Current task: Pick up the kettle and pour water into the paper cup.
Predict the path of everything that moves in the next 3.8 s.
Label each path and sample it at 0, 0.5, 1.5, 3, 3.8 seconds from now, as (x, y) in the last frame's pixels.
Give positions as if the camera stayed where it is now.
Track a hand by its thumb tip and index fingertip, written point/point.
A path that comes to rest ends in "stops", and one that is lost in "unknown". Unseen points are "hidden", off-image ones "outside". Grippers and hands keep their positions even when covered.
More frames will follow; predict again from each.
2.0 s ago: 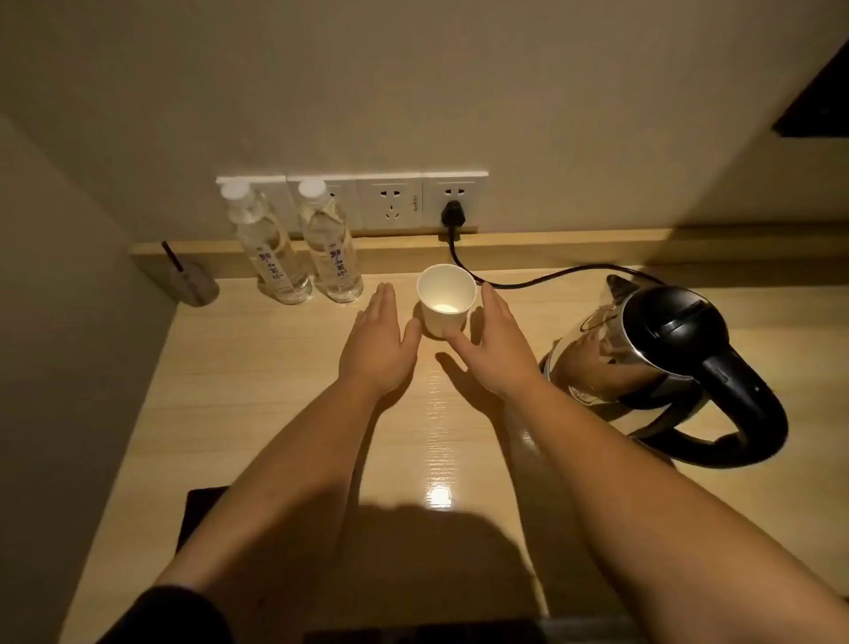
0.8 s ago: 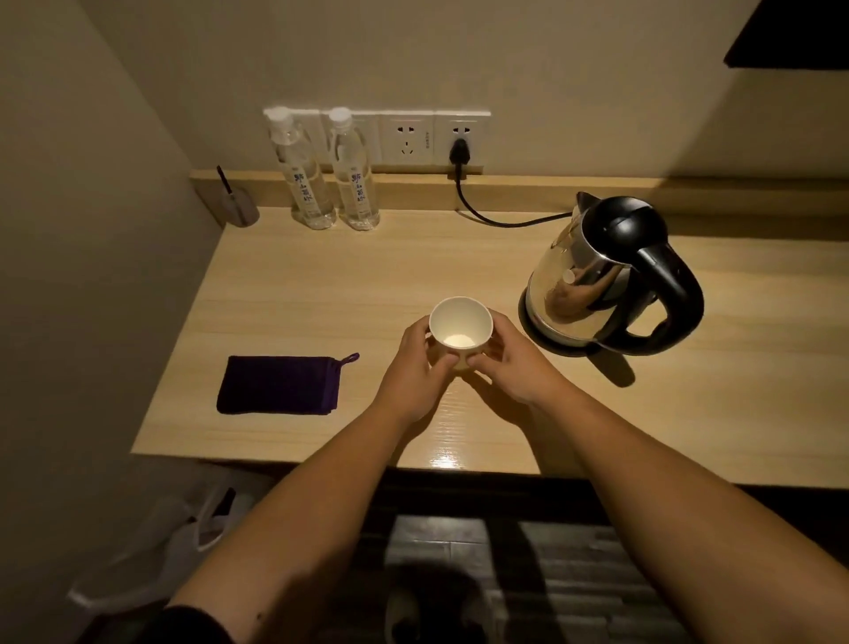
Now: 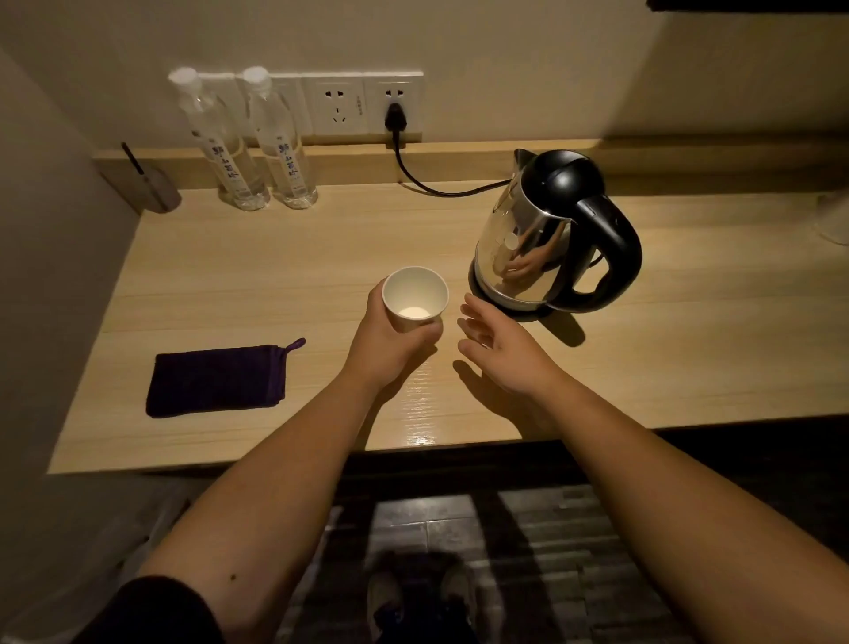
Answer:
steel kettle with black handle: (547, 236) (547, 236) (538, 281) (545, 280) (553, 270)
right hand: (456, 341)/(466, 292) (621, 245)/(665, 196) (562, 256)/(571, 215) (483, 238)/(490, 206) (484, 231)/(491, 196)

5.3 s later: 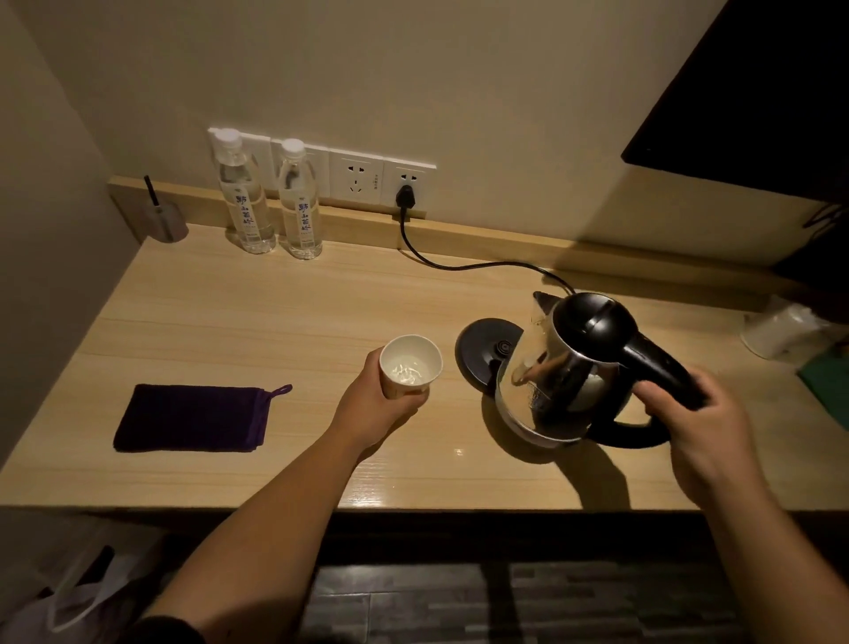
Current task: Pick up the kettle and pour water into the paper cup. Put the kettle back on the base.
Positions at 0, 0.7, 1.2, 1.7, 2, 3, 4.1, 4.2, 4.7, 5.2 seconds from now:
white paper cup: (410, 367) (409, 366) (412, 366) (399, 332) (376, 268) (377, 256) stops
steel kettle with black handle: (578, 376) (613, 394) (619, 398) (619, 398) (619, 398) (619, 398) (599, 389) (598, 372) (528, 334) (511, 340)
left hand: (426, 397)/(397, 348) (425, 395)/(395, 349) (429, 396)/(398, 341) (406, 354)/(393, 310) (379, 288)/(368, 251) (400, 374)/(382, 346) (406, 387)/(387, 357) stops
right hand: (634, 387)/(652, 365) (664, 415)/(689, 402) (446, 401)/(462, 353) (387, 359)/(402, 314) (369, 294)/(384, 253) (452, 348)/(458, 317) (657, 408)/(690, 399) (654, 391)/(691, 381) (584, 341)/(613, 324) (564, 341)/(588, 325)

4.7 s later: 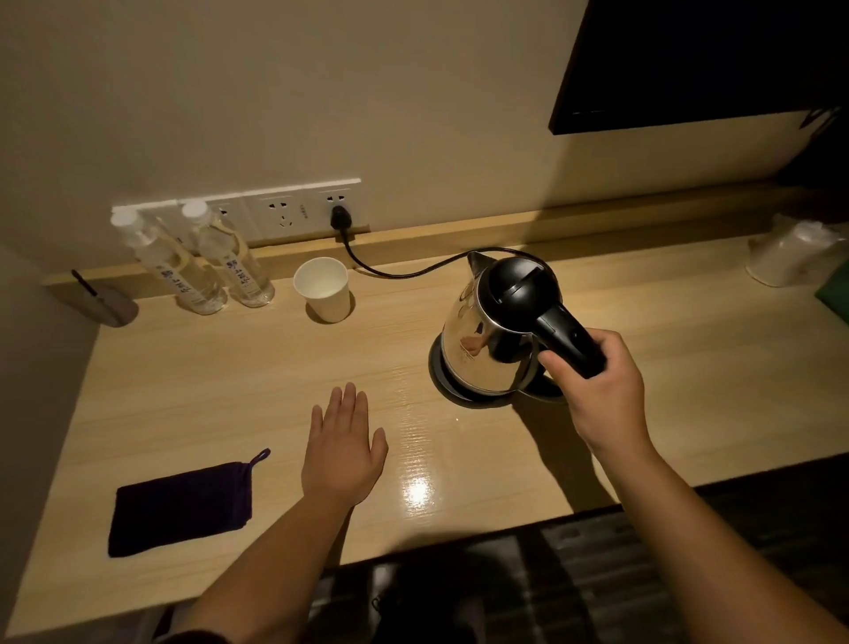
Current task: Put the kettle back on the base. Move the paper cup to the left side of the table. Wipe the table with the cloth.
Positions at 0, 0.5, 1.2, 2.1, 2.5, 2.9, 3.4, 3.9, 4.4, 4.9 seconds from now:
steel kettle with black handle: (504, 329) (489, 335) (488, 327) (483, 337) stops
purple cloth: (182, 506) (182, 506) (182, 506) (182, 506) (182, 506) (186, 498) (237, 568) (125, 344) (130, 406) outside
left hand: (377, 427)/(359, 394) (377, 427)/(358, 393) (377, 427)/(358, 391) (268, 506)/(216, 471) (100, 579)/(37, 562) (34, 567)/outside (31, 542)/(44, 556) (41, 540)/(53, 561) (41, 540)/(57, 561) (33, 539)/(42, 550)
right hand: (540, 357)/(567, 335) (522, 358)/(546, 333) (513, 352)/(545, 309) (327, 483)/(332, 426) (177, 557)/(186, 500) (123, 565)/(135, 494) (214, 623)/(167, 586) (86, 358)/(83, 333) (98, 445)/(83, 416) outside

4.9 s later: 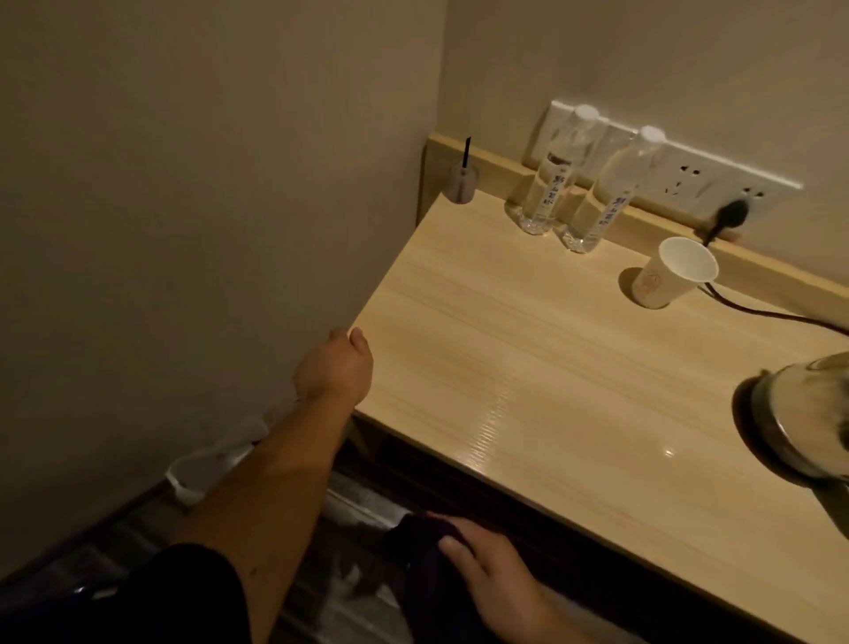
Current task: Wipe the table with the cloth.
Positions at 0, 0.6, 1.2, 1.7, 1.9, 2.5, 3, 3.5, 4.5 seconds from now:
purple cloth: (435, 578) (518, 213) (527, 402) (569, 496) (632, 330) (587, 326) (614, 526) (733, 424) (695, 567)
left hand: (354, 325)/(338, 337) (351, 329)/(337, 344) (352, 327)/(334, 340) (355, 327)/(335, 339) (353, 329)/(333, 341) (351, 325)/(330, 339) (359, 327)/(327, 333) (435, 355)/(400, 327) (436, 359)/(399, 329)
right hand: (436, 536)/(421, 518) (511, 227)/(506, 207) (504, 428)/(498, 391) (599, 463)/(563, 453) (656, 302)/(629, 301) (570, 340)/(568, 312) (586, 558)/(578, 508) (767, 390)/(732, 393) (665, 602)/(660, 547)

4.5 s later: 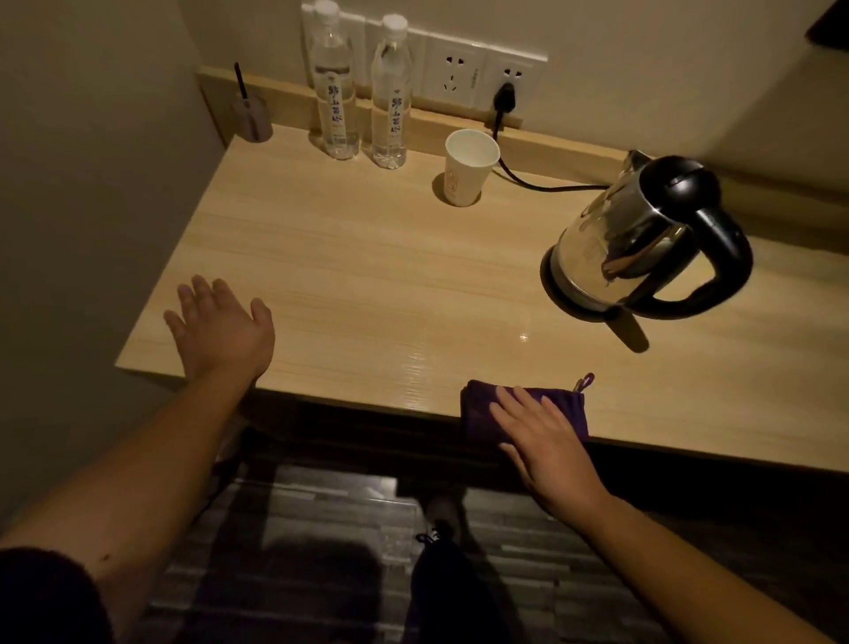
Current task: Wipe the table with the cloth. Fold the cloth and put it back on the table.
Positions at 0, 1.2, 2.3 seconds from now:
purple cloth: (521, 413) (423, 312) (335, 306)
left hand: (256, 303)/(212, 285) (360, 304)/(367, 294) (265, 353)/(287, 313)
right hand: (503, 449)/(492, 406) (460, 322)/(453, 310) (351, 354)/(372, 307)

